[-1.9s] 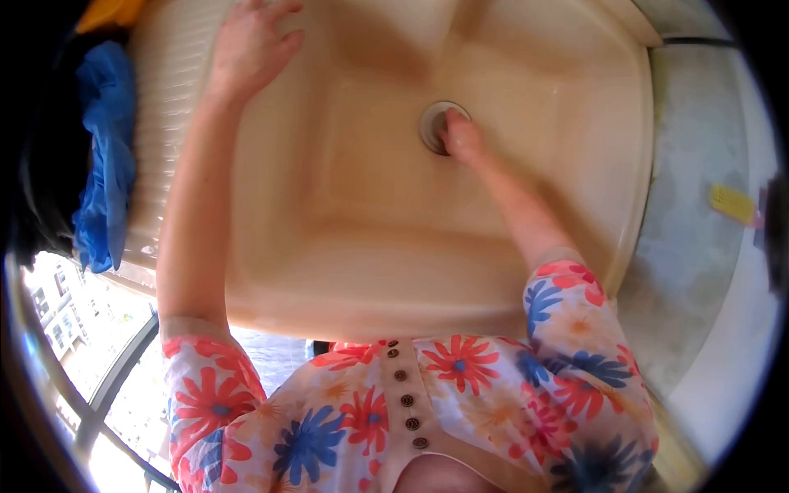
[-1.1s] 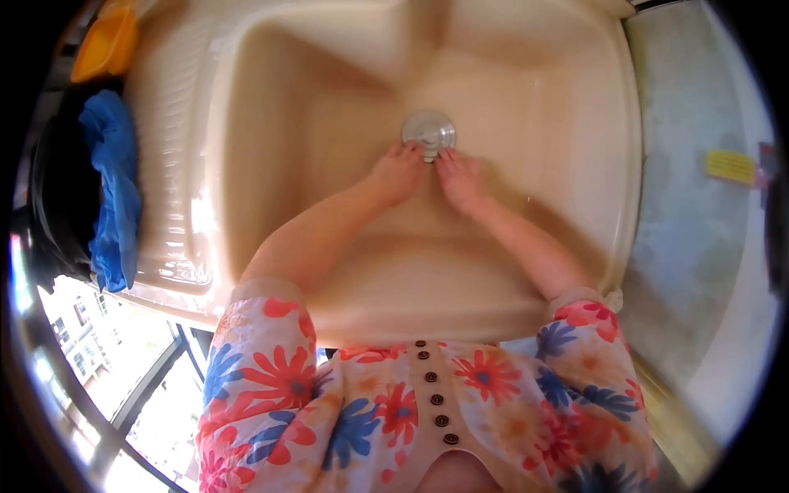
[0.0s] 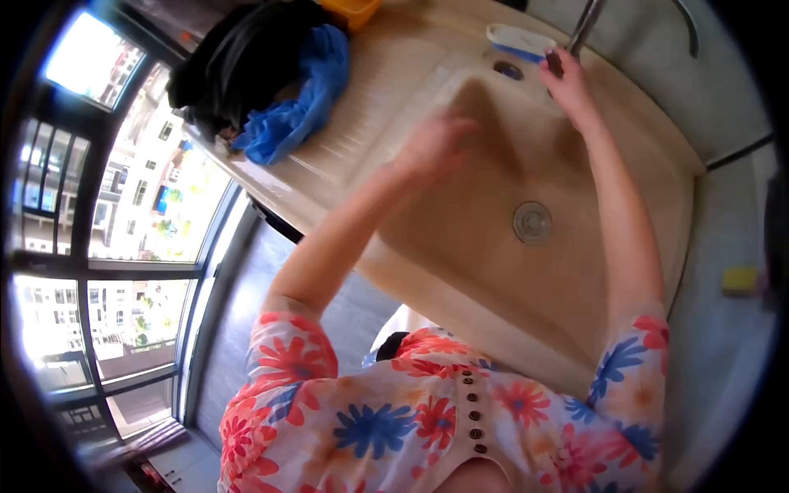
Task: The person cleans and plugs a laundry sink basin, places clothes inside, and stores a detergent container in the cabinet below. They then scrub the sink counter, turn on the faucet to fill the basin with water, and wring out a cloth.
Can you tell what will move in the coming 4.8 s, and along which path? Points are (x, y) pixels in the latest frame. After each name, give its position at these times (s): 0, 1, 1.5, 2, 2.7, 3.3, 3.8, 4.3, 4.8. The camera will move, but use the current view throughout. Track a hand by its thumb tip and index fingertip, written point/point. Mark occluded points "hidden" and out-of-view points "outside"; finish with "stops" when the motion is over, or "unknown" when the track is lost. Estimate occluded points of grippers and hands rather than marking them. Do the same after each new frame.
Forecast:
bright blue garment: (302, 105) (565, 198) (556, 265) (556, 265) (537, 235) (401, 181) stops
chrome gooseneck faucet: (589, 18) (576, 69) (579, 67) (581, 65) outside stops
bunch of black and dark grey clothes: (240, 59) (240, 59) (240, 59) (240, 59) (253, 55) (251, 58) (303, 95) (379, 128) (443, 173)
left hand: (466, 152)/(473, 127) (540, 267)/(549, 231) unknown
right hand: (541, 67)/(544, 54) (573, 189)/(550, 183) unknown

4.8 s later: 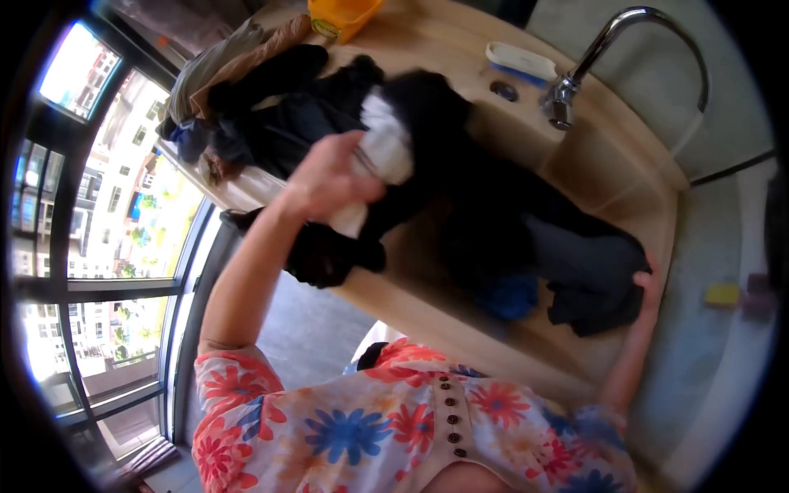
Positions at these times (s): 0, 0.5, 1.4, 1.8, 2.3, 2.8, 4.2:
bunch of black and dark grey clothes: (450, 216) (472, 242) (439, 271) (461, 233) (447, 248) stops
bunch of white, grey and peach clothes: (234, 62) (234, 62) (234, 62) (237, 69) (237, 95) (249, 100) (588, 251)
left hand: (377, 190)/(381, 153) (444, 290)/(486, 239) (473, 235)/(497, 209) (212, 83)/(192, 53) (178, 73)/(173, 68) (215, 79)/(215, 94) (585, 297)/(594, 240)
right hand: (637, 277)/(633, 247) (586, 278)/(584, 259) (520, 261)/(535, 211) (465, 251)/(472, 238) (314, 88)/(338, 67) (219, 86)/(256, 62) (633, 239)/(616, 228)

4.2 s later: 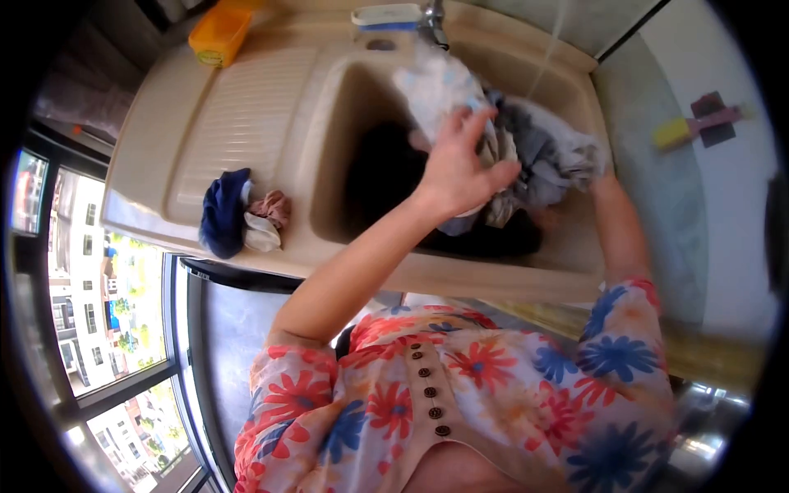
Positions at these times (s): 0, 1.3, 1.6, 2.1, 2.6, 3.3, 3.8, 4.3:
bunch of white, grey and peach clothes: (512, 145) (499, 172) stops
orange lidded detergent container: (219, 37) (219, 37) (218, 37) (225, 43) (217, 110) (223, 110) (254, 180) (395, 371)
left hand: (511, 168)/(492, 114) (326, 123)/(314, 96) (195, 49)/(190, 51) (190, 51)/(191, 53) (166, 120)/(178, 126) (173, 126)/(181, 129) (188, 186)/(190, 177) (383, 364)/(384, 347)
right hand: (550, 117)/(531, 117) (537, 178)/(531, 158) (514, 159)/(511, 149) (350, 77)/(348, 80) (169, 74)/(182, 54) (197, 146)/(184, 115) (363, 258)/(350, 237) (400, 369)/(397, 348)

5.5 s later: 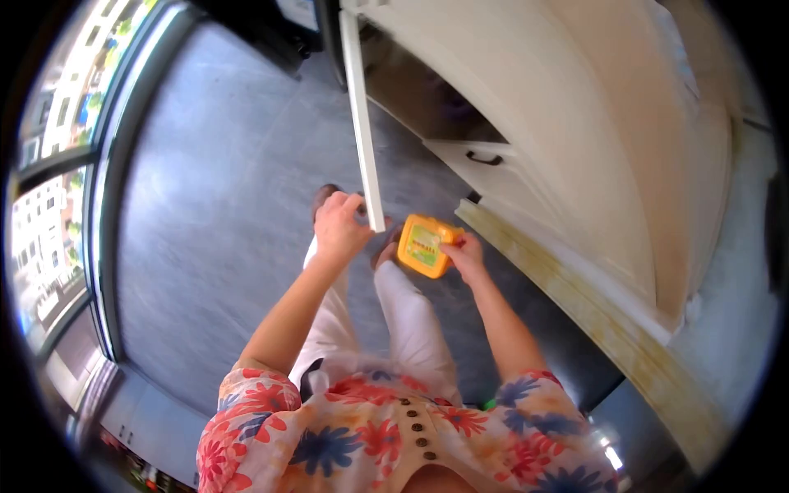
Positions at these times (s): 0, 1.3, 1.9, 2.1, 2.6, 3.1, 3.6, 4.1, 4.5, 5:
white cabinet door with black handle: (362, 129) (346, 143) (446, 183) (435, 151) (421, 97) (417, 39) (417, 39) hidden hidden hidden
small crumpled white wipe: (694, 307) (694, 307) (694, 307) (694, 307) (691, 313) (645, 196) hidden hidden hidden hidden
left hand: (382, 223)/(363, 204) (301, 204)/(294, 203) (467, 225)/(466, 201) (474, 183)/(464, 162) (468, 177)/(462, 162) (678, 234)/(680, 192) unknown
right hand: (440, 245)/(451, 242) (388, 100)/(379, 102) (494, 296)/(491, 293) (495, 294)/(491, 288) (685, 348)/(701, 333) (695, 207)/(699, 204) unknown

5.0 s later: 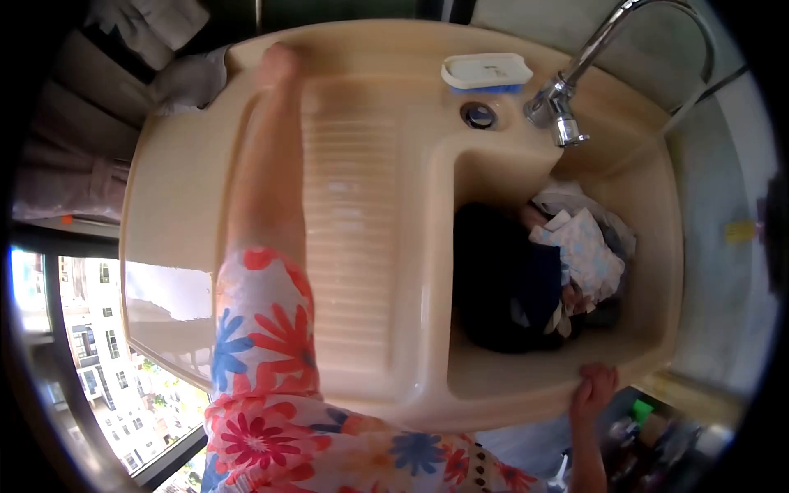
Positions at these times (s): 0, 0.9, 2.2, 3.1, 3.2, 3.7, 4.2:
white scrub brush with blue bristles: (486, 73) (486, 73) (486, 73) (486, 73) (486, 73) (478, 65) (569, 251)
left hand: (296, 55)/(290, 57) (261, 77)/(260, 73) (228, 248)/(230, 242) (254, 214)/(255, 208) (264, 196)/(265, 191) (265, 178)/(267, 176) (293, 125)/(291, 118)
right hand: (588, 381)/(586, 374) (588, 378)/(584, 373) (591, 379)/(586, 371) (589, 346)/(588, 339) (558, 292)/(558, 276) (490, 77)/(477, 45) (570, 274)/(586, 226)

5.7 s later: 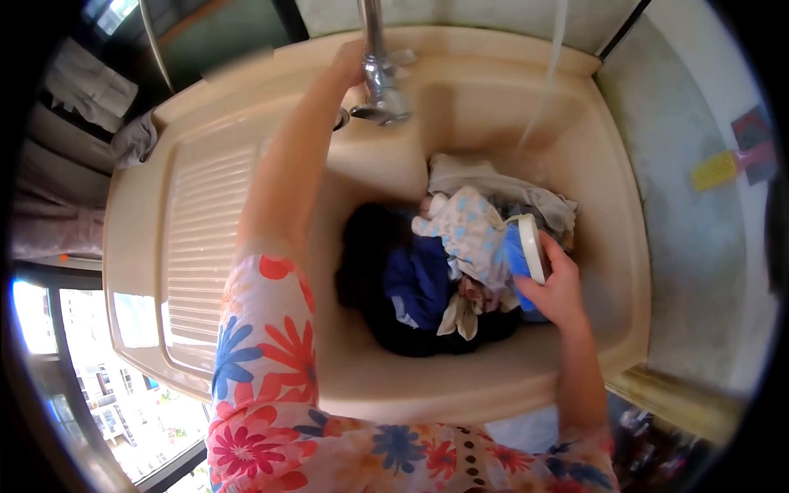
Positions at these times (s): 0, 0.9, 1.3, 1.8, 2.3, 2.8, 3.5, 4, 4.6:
small crumpled white wipe: (401, 58) (452, 58) (475, 60) (415, 78) (337, 110) (326, 111) (328, 115) stops
white scrub brush with blue bristles: (526, 250) (590, 255) (591, 246) (592, 251) (589, 250) (591, 249) (588, 247) (593, 251) (542, 260)
left hand: (382, 66)/(377, 56) (469, 123)/(462, 120) (473, 62)/(459, 60) (458, 87)/(454, 87) (329, 102)/(329, 97) (317, 103)/(322, 95) (343, 104)/(338, 100) (309, 128)/(311, 119) (318, 111)/(322, 107)
right hand: (519, 277)/(535, 232) (583, 271)/(598, 233) (587, 270)/(603, 229) (587, 265)/(602, 230) (582, 262)/(592, 227) (584, 262)/(593, 227) (582, 263)/(589, 229) (587, 259)/(592, 235) (529, 270)/(541, 238)

